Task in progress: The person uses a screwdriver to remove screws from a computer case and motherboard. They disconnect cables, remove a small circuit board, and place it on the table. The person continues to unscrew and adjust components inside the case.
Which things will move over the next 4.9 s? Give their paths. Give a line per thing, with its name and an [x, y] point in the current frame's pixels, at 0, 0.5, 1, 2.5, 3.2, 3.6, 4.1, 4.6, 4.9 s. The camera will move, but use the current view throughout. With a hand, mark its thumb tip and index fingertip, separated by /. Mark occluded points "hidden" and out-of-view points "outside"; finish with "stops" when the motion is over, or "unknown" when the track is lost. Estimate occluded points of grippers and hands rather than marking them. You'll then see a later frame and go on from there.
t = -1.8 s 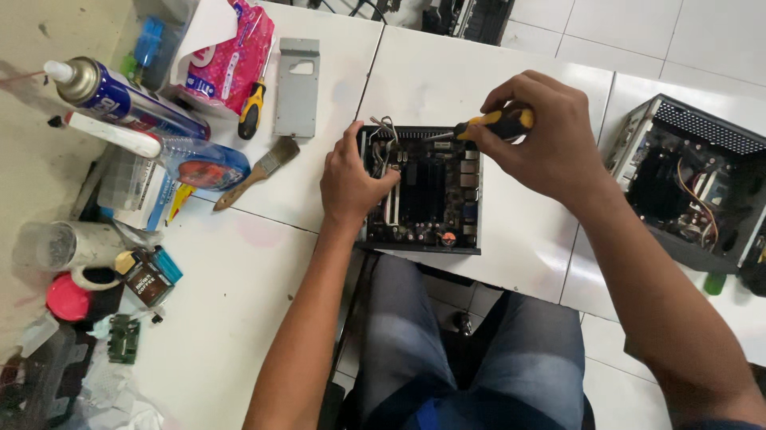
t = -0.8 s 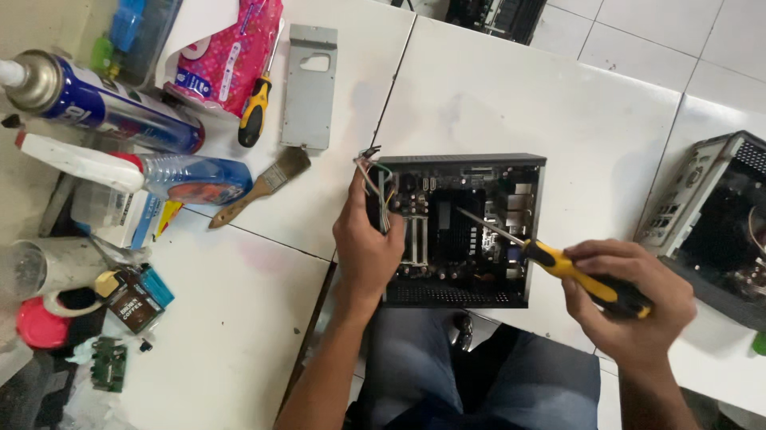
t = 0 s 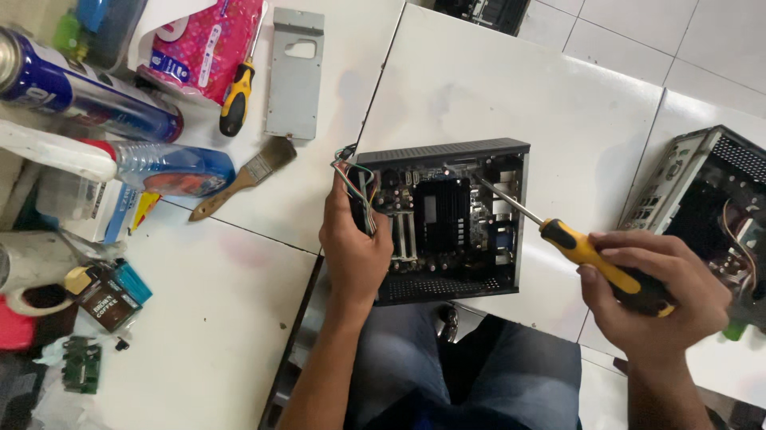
open black mini computer case with motherboard: [440, 222] [440, 215] stops
long yellow and black screwdriver: [574, 246] [570, 260] [611, 297] [513, 227] [537, 259] [528, 279] [482, 219] [512, 221] [511, 223]
small black cooling fan with orange label: [471, 264] [471, 264] [471, 264] [475, 247] [536, 286] [542, 301] [456, 223] [446, 221] [444, 219]
left hand: [371, 208]/[338, 169] [369, 207]/[335, 167] [368, 197]/[336, 158] [381, 198]/[347, 149] [380, 199]/[348, 155] [383, 200]/[349, 155] [380, 201]/[348, 153] stops
right hand: [580, 259]/[606, 257] [576, 271]/[602, 275] [628, 305]/[679, 315] [487, 243]/[481, 229] [537, 263]/[512, 265] [542, 278]/[519, 280] [466, 217]/[461, 210] [454, 211]/[455, 207] [453, 210]/[451, 210]

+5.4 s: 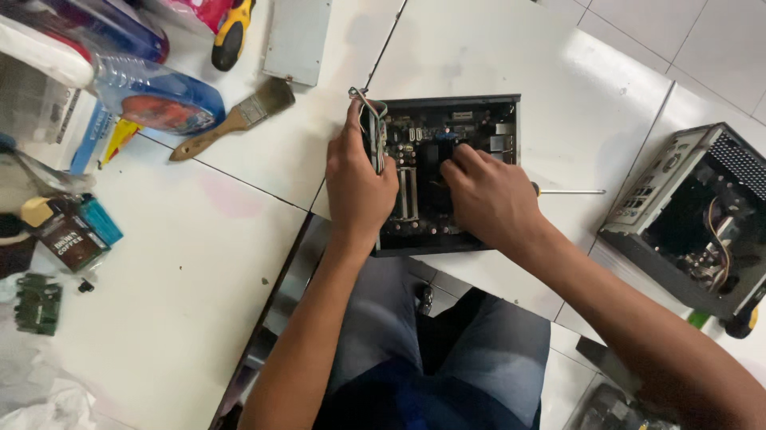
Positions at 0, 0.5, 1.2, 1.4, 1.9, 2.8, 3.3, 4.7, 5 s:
open black mini computer case with motherboard: [440, 176] [444, 174] [443, 187] [441, 188] [451, 184] [451, 183] [452, 184] [467, 167] [459, 179]
long yellow and black screwdriver: [536, 191] [584, 250] [464, 272] [465, 261] [465, 252] [452, 249] [415, 260] [415, 253] [425, 248]
left hand: [382, 156]/[354, 97] [371, 164]/[351, 110] [365, 176]/[346, 131] [367, 176]/[354, 125] [383, 171]/[369, 114] [383, 172]/[369, 116] [384, 175]/[371, 116] [419, 145]/[405, 98] [409, 148]/[385, 103]
right hand: [454, 179]/[450, 175] [576, 204]/[566, 217] [443, 293]/[467, 259] [457, 275]/[475, 250] [452, 266]/[469, 242] [438, 263]/[455, 239] [401, 258]/[432, 256] [419, 266]/[438, 264] [412, 252]/[434, 226]

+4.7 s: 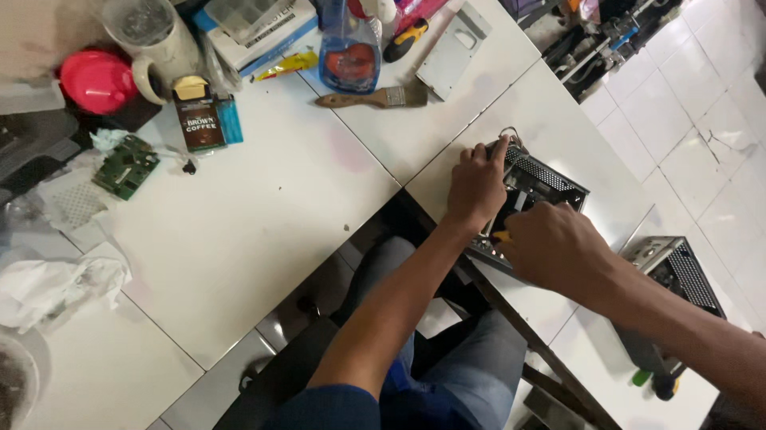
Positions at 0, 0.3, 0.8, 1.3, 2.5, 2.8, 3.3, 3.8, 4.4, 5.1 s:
open black mini computer case with motherboard: [529, 201] [526, 203] [514, 189] [520, 197] [520, 199] [515, 196] [520, 193] [523, 199] [518, 201] [525, 185]
long yellow and black screwdriver: [504, 236] [513, 235] [530, 245] [545, 242] [536, 226] [522, 235] hidden hidden [539, 217] [548, 246]
left hand: [498, 173]/[503, 137] [495, 171]/[495, 133] [485, 177]/[469, 134] [493, 177]/[483, 131] [491, 175]/[487, 130] [486, 175]/[483, 132] [485, 180]/[483, 132] [490, 180]/[489, 133] [489, 176]/[486, 130] [481, 175]/[478, 127]
right hand: [506, 246]/[518, 250] [510, 231]/[520, 223] [534, 254]/[552, 263] [532, 260]/[535, 230] [534, 238]/[535, 202] [528, 220]/[545, 230] [521, 252]/[511, 247] [527, 237]/[550, 249] [528, 223]/[529, 195] [544, 264]/[548, 232]

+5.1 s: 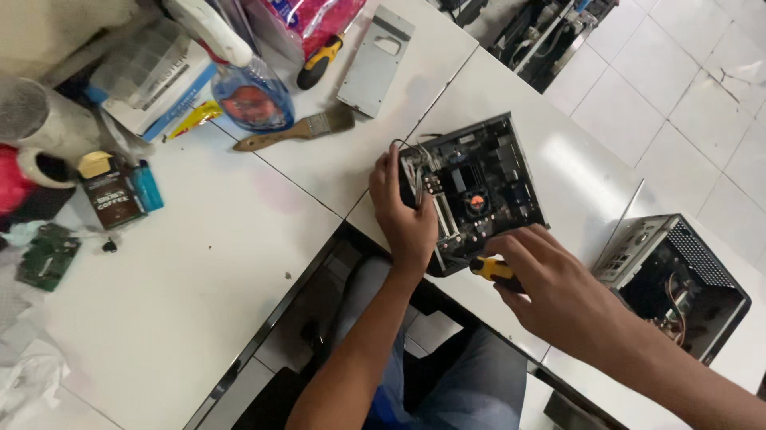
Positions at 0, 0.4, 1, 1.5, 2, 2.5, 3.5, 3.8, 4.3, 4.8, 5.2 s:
open black mini computer case with motherboard: [472, 193] [456, 183] [462, 185] [464, 187] [452, 191] [468, 200] [476, 213] [473, 218] stops
long yellow and black screwdriver: [491, 269] [496, 269] [508, 269] [524, 268] [529, 261] [550, 180] [552, 178] [547, 166] [542, 159] stops
left hand: [417, 194]/[393, 147] [399, 215]/[363, 179] [402, 218]/[369, 183] [407, 211]/[374, 185] [406, 219]/[369, 200] [501, 366]/[461, 297] [469, 216]/[463, 189] [466, 219]/[462, 197] stops
right hand: [492, 289]/[486, 254] [499, 294]/[498, 275] [512, 289]/[511, 268] [529, 292]/[528, 267] [543, 277]/[552, 260] [564, 193]/[570, 193] [557, 171]/[571, 170] [544, 159]/[564, 163] [544, 151]/[557, 154] [543, 152]/[550, 156] [541, 149]/[551, 152]

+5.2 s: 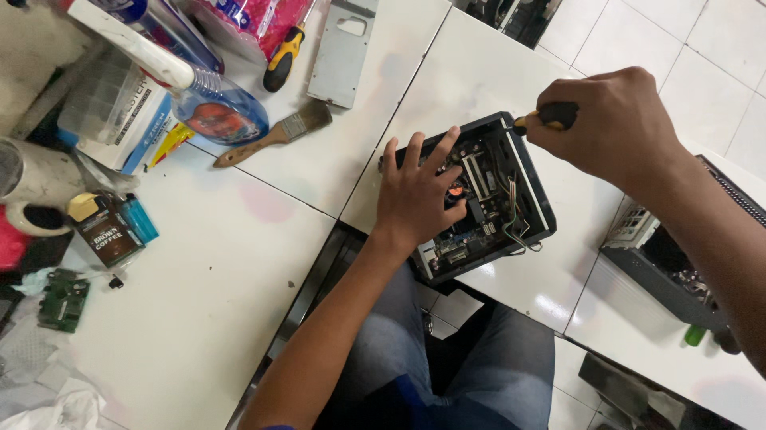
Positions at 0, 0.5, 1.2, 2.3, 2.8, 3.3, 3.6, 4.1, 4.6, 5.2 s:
long yellow and black screwdriver: [531, 122] [537, 115] [532, 98] [533, 108] [529, 110] [534, 117] [537, 118] [536, 120] [525, 128] [529, 139]
right hand: [532, 114]/[544, 116] [529, 103]/[546, 109] [523, 83]/[542, 91] [523, 97]/[539, 94] [526, 101]/[538, 97] [534, 104]/[547, 108] [537, 104]/[551, 105] [540, 102]/[549, 103] [524, 113]/[536, 126] [531, 121]/[545, 141]

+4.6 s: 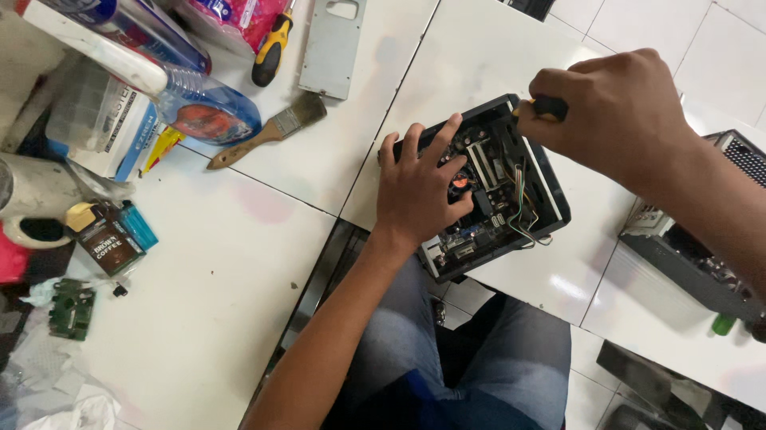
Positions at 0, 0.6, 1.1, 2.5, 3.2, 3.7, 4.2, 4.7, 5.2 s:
long yellow and black screwdriver: [534, 110] [538, 123] [622, 158] [562, 119] [558, 114] [533, 103] [522, 86] [529, 100] [532, 94]
left hand: [465, 188]/[455, 170] [465, 190]/[456, 169] [503, 142]/[494, 143] [492, 215]/[485, 197] [492, 213]/[486, 195] [492, 213]/[484, 196] [491, 214]/[481, 200] stops
right hand: [532, 94]/[546, 107] [540, 102]/[556, 124] [652, 143]/[665, 149] [564, 101]/[578, 112] [568, 96]/[577, 102] [523, 86]/[591, 115] [556, 78]/[552, 81] [546, 102]/[569, 109] [539, 97]/[574, 114]

